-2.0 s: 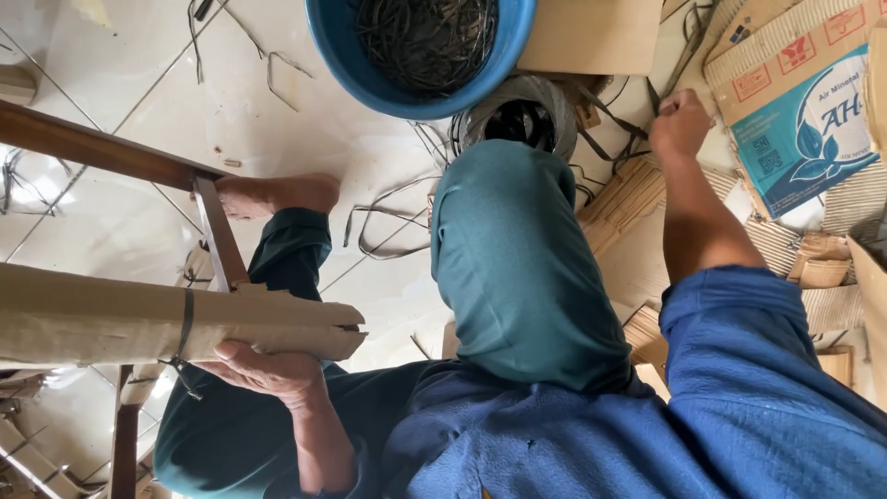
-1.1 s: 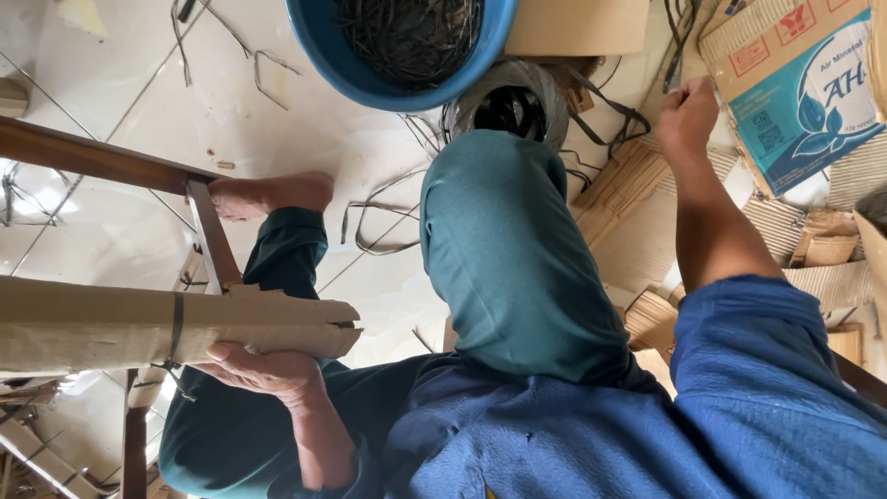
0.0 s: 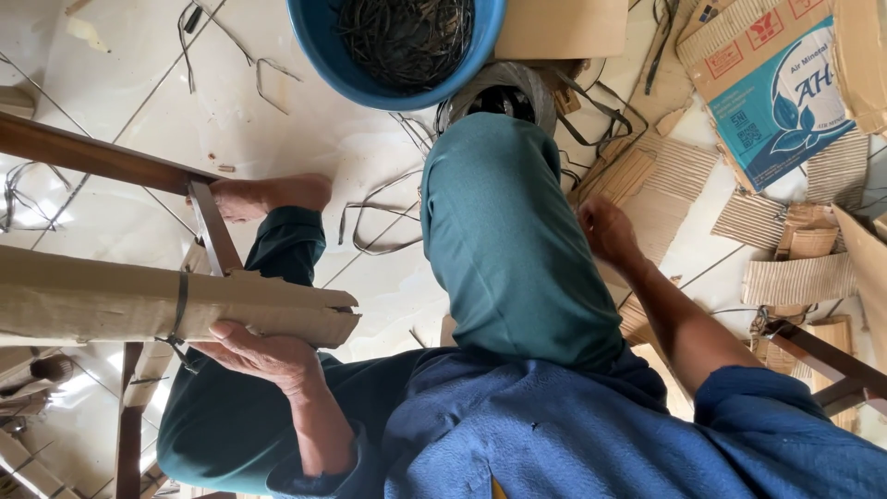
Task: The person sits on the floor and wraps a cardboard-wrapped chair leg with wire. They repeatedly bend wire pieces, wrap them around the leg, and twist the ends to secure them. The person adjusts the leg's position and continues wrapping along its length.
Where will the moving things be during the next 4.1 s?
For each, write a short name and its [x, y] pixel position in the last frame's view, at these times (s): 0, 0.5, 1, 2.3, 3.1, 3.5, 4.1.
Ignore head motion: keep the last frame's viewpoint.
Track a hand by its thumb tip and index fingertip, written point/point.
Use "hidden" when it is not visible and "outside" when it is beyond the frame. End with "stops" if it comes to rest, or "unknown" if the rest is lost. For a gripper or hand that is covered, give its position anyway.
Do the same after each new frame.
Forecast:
black plastic tie string: [588, 211] [533, 210] [330, 381] [222, 338] [267, 297] [254, 305] [271, 299]
left hand: [213, 329]/[196, 310] [347, 340]/[304, 316] [336, 389]/[261, 351] [219, 368]/[265, 350] [245, 329]/[256, 317] [253, 313]/[256, 308] [256, 313]/[278, 303]
right hand: [570, 216]/[579, 222] [536, 234]/[548, 233] [343, 399]/[373, 387] [228, 331]/[184, 315] [259, 261]/[320, 282] [248, 306]/[258, 308] [277, 300]/[296, 303]

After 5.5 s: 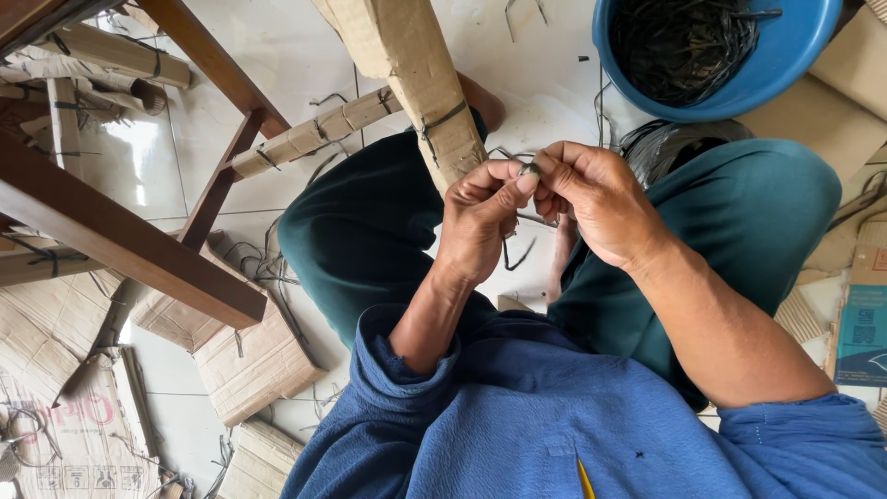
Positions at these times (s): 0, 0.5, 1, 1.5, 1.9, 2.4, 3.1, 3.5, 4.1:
black plastic tie string: [528, 172] [530, 166] [535, 170] [538, 169] [535, 176] [545, 173] [553, 179] [478, 232] [427, 220]
left hand: [530, 176]/[527, 179] [524, 167]/[532, 166] [526, 175]/[534, 167] [540, 182]/[536, 177] [526, 174]/[535, 180] [546, 166]/[547, 170] [540, 187]/[555, 193] [429, 163]/[450, 161] [311, 167]/[332, 150]
right hand: [536, 157]/[530, 179] [558, 151]/[539, 132] [550, 152]/[553, 157] [553, 147]/[553, 158] [547, 153]/[548, 163] [559, 148]/[543, 162] [568, 139]/[572, 161] [497, 241]/[496, 272] [503, 218]/[491, 150]

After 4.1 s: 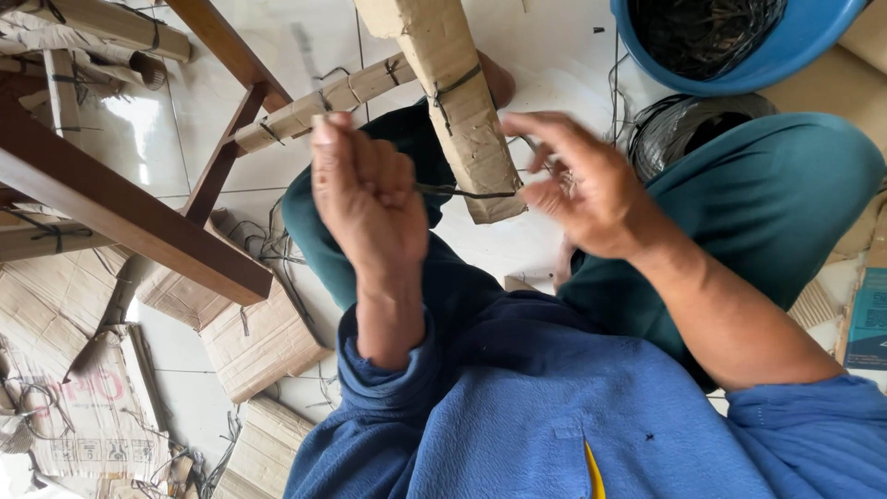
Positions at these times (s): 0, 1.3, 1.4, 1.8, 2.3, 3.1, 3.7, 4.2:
black plastic tie string: [441, 190] [567, 140] [559, 138] [570, 137] [553, 145] [567, 143] [536, 158] [534, 149]
left hand: [320, 131]/[342, 113] [543, 145]/[546, 151] [534, 142]/[535, 150] [546, 141]/[539, 145] [546, 141]/[550, 160] [538, 145]/[529, 156] [556, 155]/[544, 165] [525, 145]/[534, 160]
right hand: [520, 188]/[509, 116] [602, 106]/[590, 147] [591, 113]/[585, 147] [613, 111]/[602, 153] [544, 154]/[551, 172] [614, 131]/[622, 154] [550, 178]/[532, 144] [550, 159]/[558, 139]

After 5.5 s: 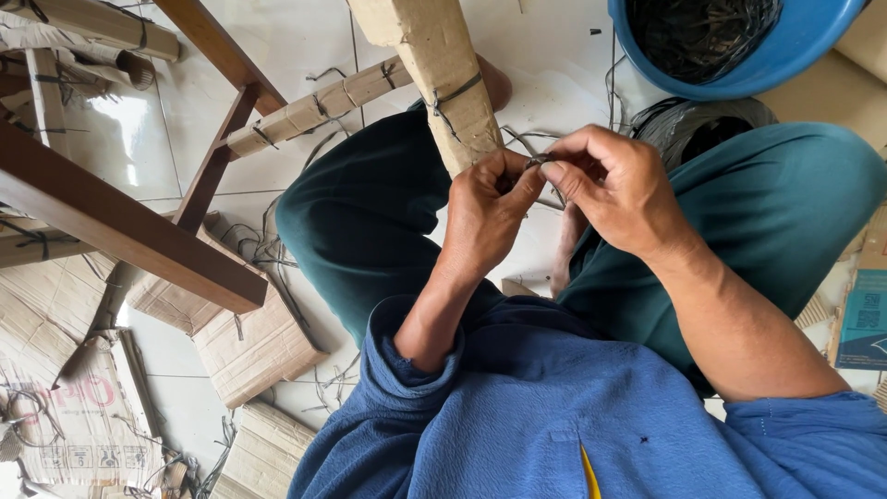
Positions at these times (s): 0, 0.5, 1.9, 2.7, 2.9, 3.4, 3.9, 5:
black plastic tie string: [536, 162] [549, 165] [557, 164] [558, 166] [557, 169] [554, 176] [525, 199] hidden
left hand: [541, 167]/[535, 180] [554, 166]/[554, 169] [557, 170]/[558, 177] [554, 160]/[563, 161] [551, 169]/[559, 173] [556, 173]/[564, 185] [511, 197]/[530, 186] [437, 126]/[447, 122]
right hand: [547, 167]/[549, 158] [557, 156]/[553, 172] [564, 147]/[562, 151] [563, 149]/[564, 159] [565, 152]/[563, 156] [555, 159]/[556, 171] [560, 179]/[536, 134] [525, 141]/[499, 160]

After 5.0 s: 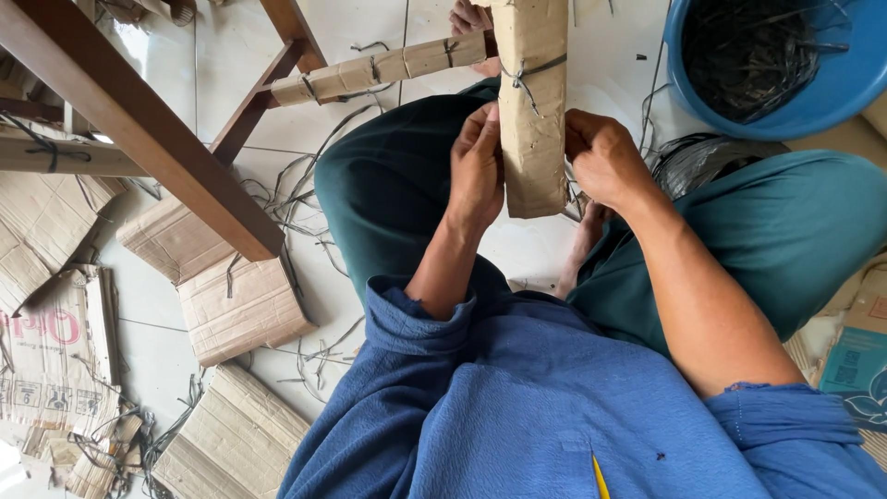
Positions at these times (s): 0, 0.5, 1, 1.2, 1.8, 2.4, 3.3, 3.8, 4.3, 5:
black plastic tie string: hidden hidden [468, 160] [554, 158] [576, 156] [535, 146] [535, 163] [552, 156] [561, 161] [576, 163]
left hand: [492, 107]/[501, 106] [513, 116]/[523, 113] [484, 163]/[496, 170] [543, 173]/[549, 174] [573, 163]/[578, 156] [532, 158]/[524, 141] [547, 188]/[544, 187] [536, 168]/[532, 186] [530, 151]/[545, 166] [582, 167]/[580, 150]
right hand: [580, 135]/[551, 149] [567, 134]/[544, 147] [569, 134]/[562, 147] [582, 153]/[572, 161] [578, 170]/[591, 136] [548, 164]/[538, 151] [553, 165]/[551, 173] [595, 155]/[593, 178] [591, 165]/[594, 185] [601, 158]/[598, 182]

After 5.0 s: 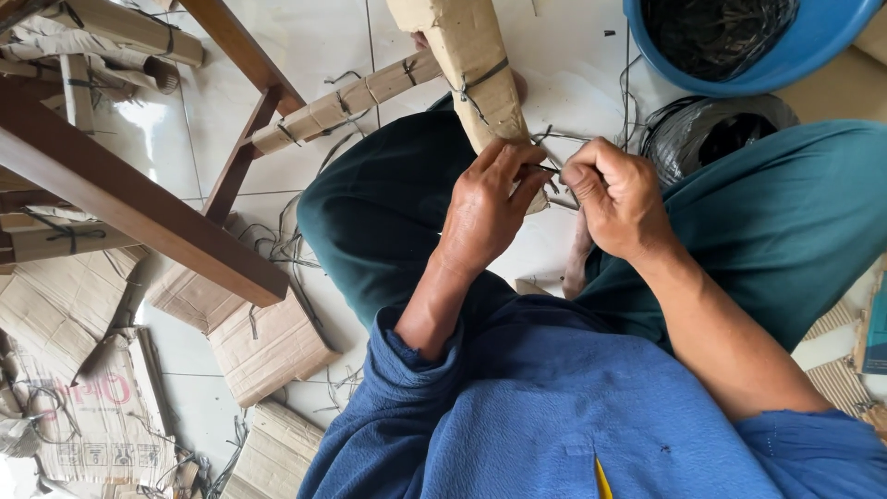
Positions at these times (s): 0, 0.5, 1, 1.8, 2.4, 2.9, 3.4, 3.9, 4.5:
black plastic tie string: [543, 169] [550, 164] [526, 141] [512, 163] [529, 153] [545, 157] [550, 160] [570, 141] [572, 137]
left hand: [549, 172]/[543, 157] [546, 164]/[550, 162] [524, 155]/[515, 132] [491, 156]/[489, 148] [530, 168]/[526, 165] [533, 167]/[535, 158] [547, 167]/[555, 164] [558, 145]/[550, 129] [565, 145]/[565, 141]
right hand: [567, 160]/[570, 183] [545, 151]/[543, 153] [536, 157]/[538, 155] [532, 165]/[526, 165] [543, 159]/[536, 153] [557, 128]/[537, 139] [548, 89]/[545, 113] [612, 133]/[591, 144] [584, 122]/[563, 118]

